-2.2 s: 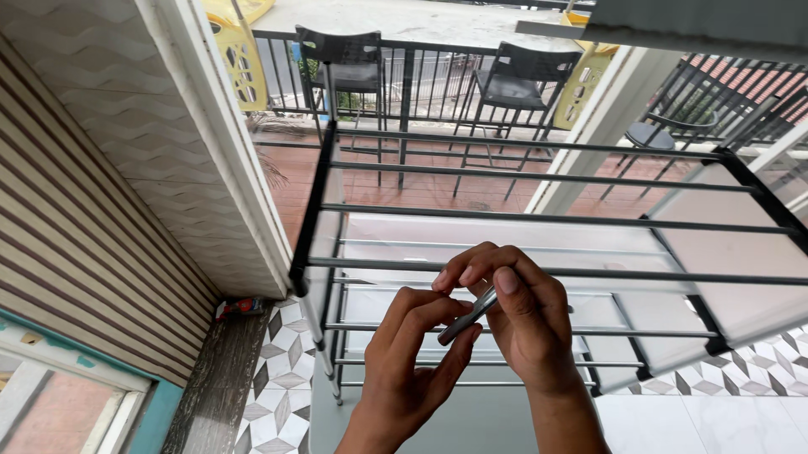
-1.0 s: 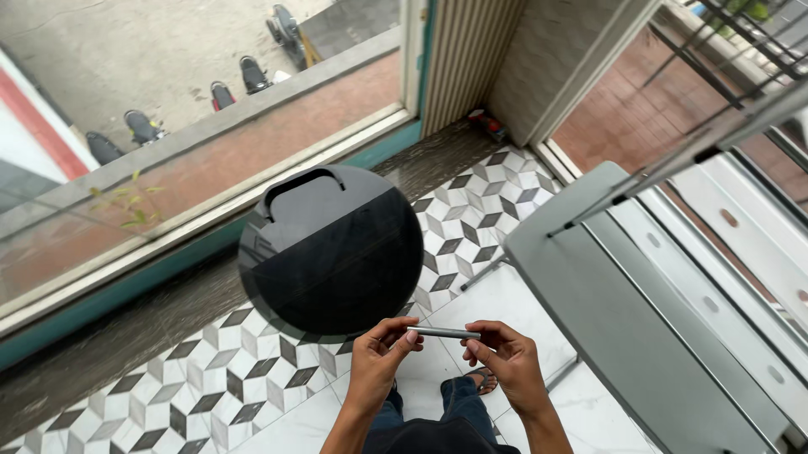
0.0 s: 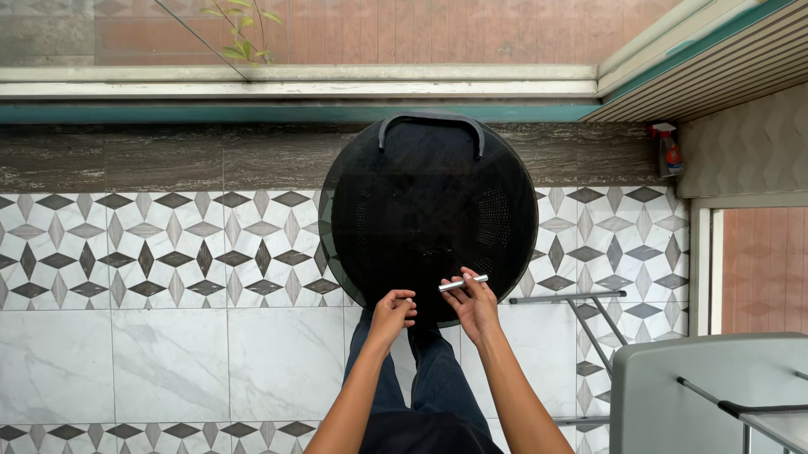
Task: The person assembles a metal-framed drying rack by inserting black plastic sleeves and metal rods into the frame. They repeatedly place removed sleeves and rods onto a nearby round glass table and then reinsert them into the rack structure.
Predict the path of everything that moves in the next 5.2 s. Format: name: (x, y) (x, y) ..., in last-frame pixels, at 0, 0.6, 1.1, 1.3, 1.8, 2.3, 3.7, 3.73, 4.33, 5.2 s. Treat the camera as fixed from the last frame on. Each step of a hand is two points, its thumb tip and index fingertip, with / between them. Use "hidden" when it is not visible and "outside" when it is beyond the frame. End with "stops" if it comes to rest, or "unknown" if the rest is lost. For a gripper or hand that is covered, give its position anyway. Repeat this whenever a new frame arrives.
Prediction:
short silver metal rod: (463, 282) (421, 165) (431, 140) (438, 130) (438, 106) stops
left hand: (409, 299)/(414, 294) (394, 273)/(393, 264) (380, 280)/(381, 274) (381, 278)/(383, 271) (386, 278)/(391, 276) (411, 302)/(419, 303) outside outside unknown
right hand: (467, 274)/(462, 268) (435, 205)/(433, 208) (450, 182)/(447, 185) (452, 185)/(451, 186) (443, 267)/(441, 264) (464, 329)/(458, 322) unknown

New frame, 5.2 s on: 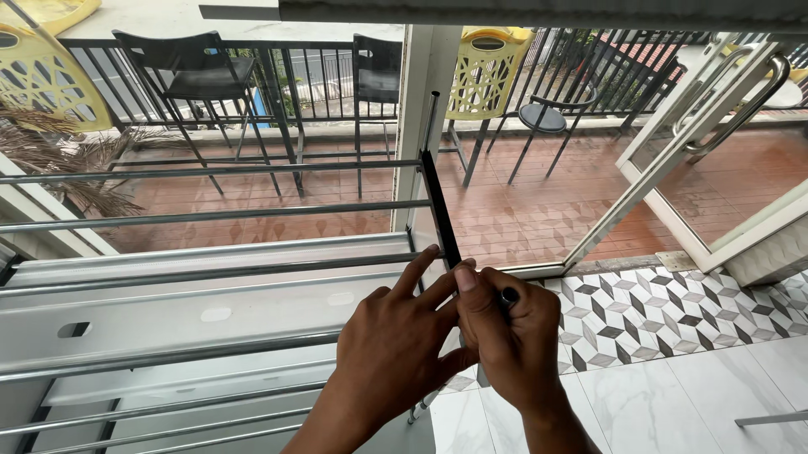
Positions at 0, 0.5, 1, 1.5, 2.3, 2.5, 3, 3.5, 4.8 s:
short silver metal rod: (501, 315) (490, 346) (475, 385) outside outside outside outside outside outside
left hand: (487, 355)/(466, 301) (487, 336)/(471, 285) outside/(397, 426) outside outside outside outside outside outside
right hand: (467, 279)/(474, 329) (713, 251)/(702, 305) (520, 322)/(513, 373) outside outside outside outside outside outside

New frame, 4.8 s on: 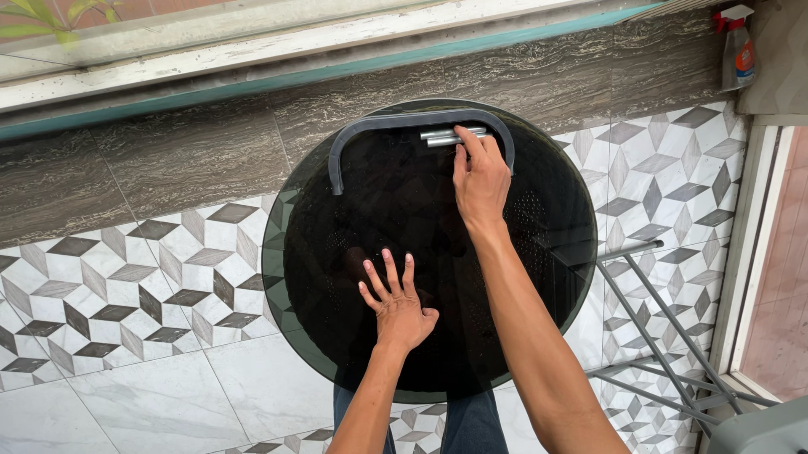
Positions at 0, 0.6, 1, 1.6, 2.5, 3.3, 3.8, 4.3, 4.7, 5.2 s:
short silver metal rod: (457, 141) (457, 134) (445, 135) (430, 136) (429, 134) (451, 142) (451, 142) (451, 142) (451, 142) hidden
left hand: (428, 312)/(404, 255) (431, 310)/(405, 254) (429, 309)/(405, 253) (431, 311)/(405, 254) (433, 312)/(406, 256) (418, 409)/(433, 368) outside outside outside unknown
right hand: (458, 148)/(457, 129) (446, 154)/(459, 123) (437, 145)/(441, 126) (417, 148)/(423, 133) (416, 163)/(426, 135) (473, 424)/(496, 381) outside unknown

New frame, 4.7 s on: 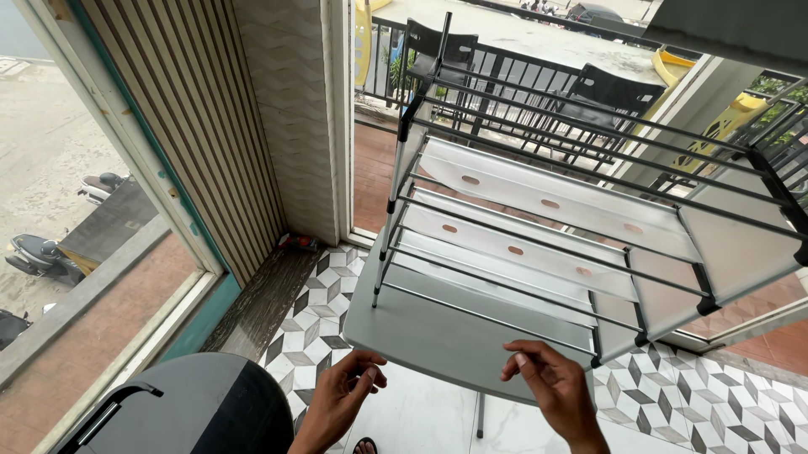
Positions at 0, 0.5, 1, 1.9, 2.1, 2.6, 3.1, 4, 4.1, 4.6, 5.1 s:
left hand: (373, 368)/(383, 367) (357, 224)/(362, 218) (417, 112)/(418, 95) (445, 101)/(448, 90) (443, 99)/(447, 93) (443, 102)/(444, 99) stops
right hand: (520, 360)/(505, 352) (553, 148)/(540, 143) (490, 47)/(482, 39) (432, 49)/(448, 66) (431, 48)/(448, 67) (430, 49)/(452, 66) (431, 45)/(449, 66) (429, 39)/(449, 60) stops

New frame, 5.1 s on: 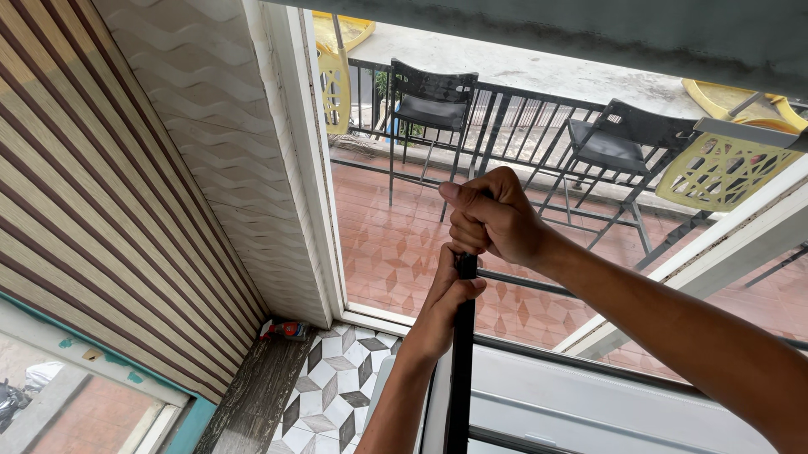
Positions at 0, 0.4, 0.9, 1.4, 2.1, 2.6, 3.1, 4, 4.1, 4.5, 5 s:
short silver metal rod: (475, 221) (627, 91) (656, 379) hidden outside outside outside outside outside outside outside
left hand: (478, 286)/(474, 265) (481, 281)/(486, 248) (443, 281)/(456, 232) outside outside outside outside outside outside outside outside
right hand: (453, 183)/(495, 227) outside/(682, 84) (636, 298)/(611, 267) outside outside outside outside outside outside outside outside

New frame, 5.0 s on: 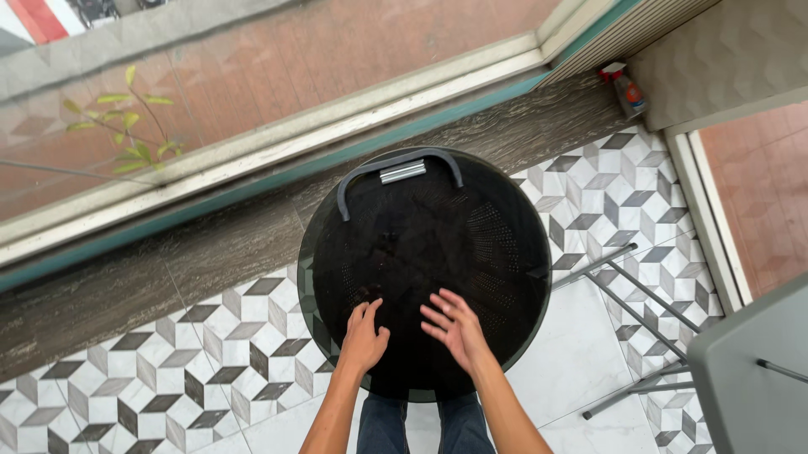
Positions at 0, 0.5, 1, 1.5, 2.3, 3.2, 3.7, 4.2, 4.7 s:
left hand: (385, 328)/(379, 298) (471, 401)/(463, 397) outside outside unknown
right hand: (446, 302)/(442, 288) outside/(562, 442) outside outside unknown

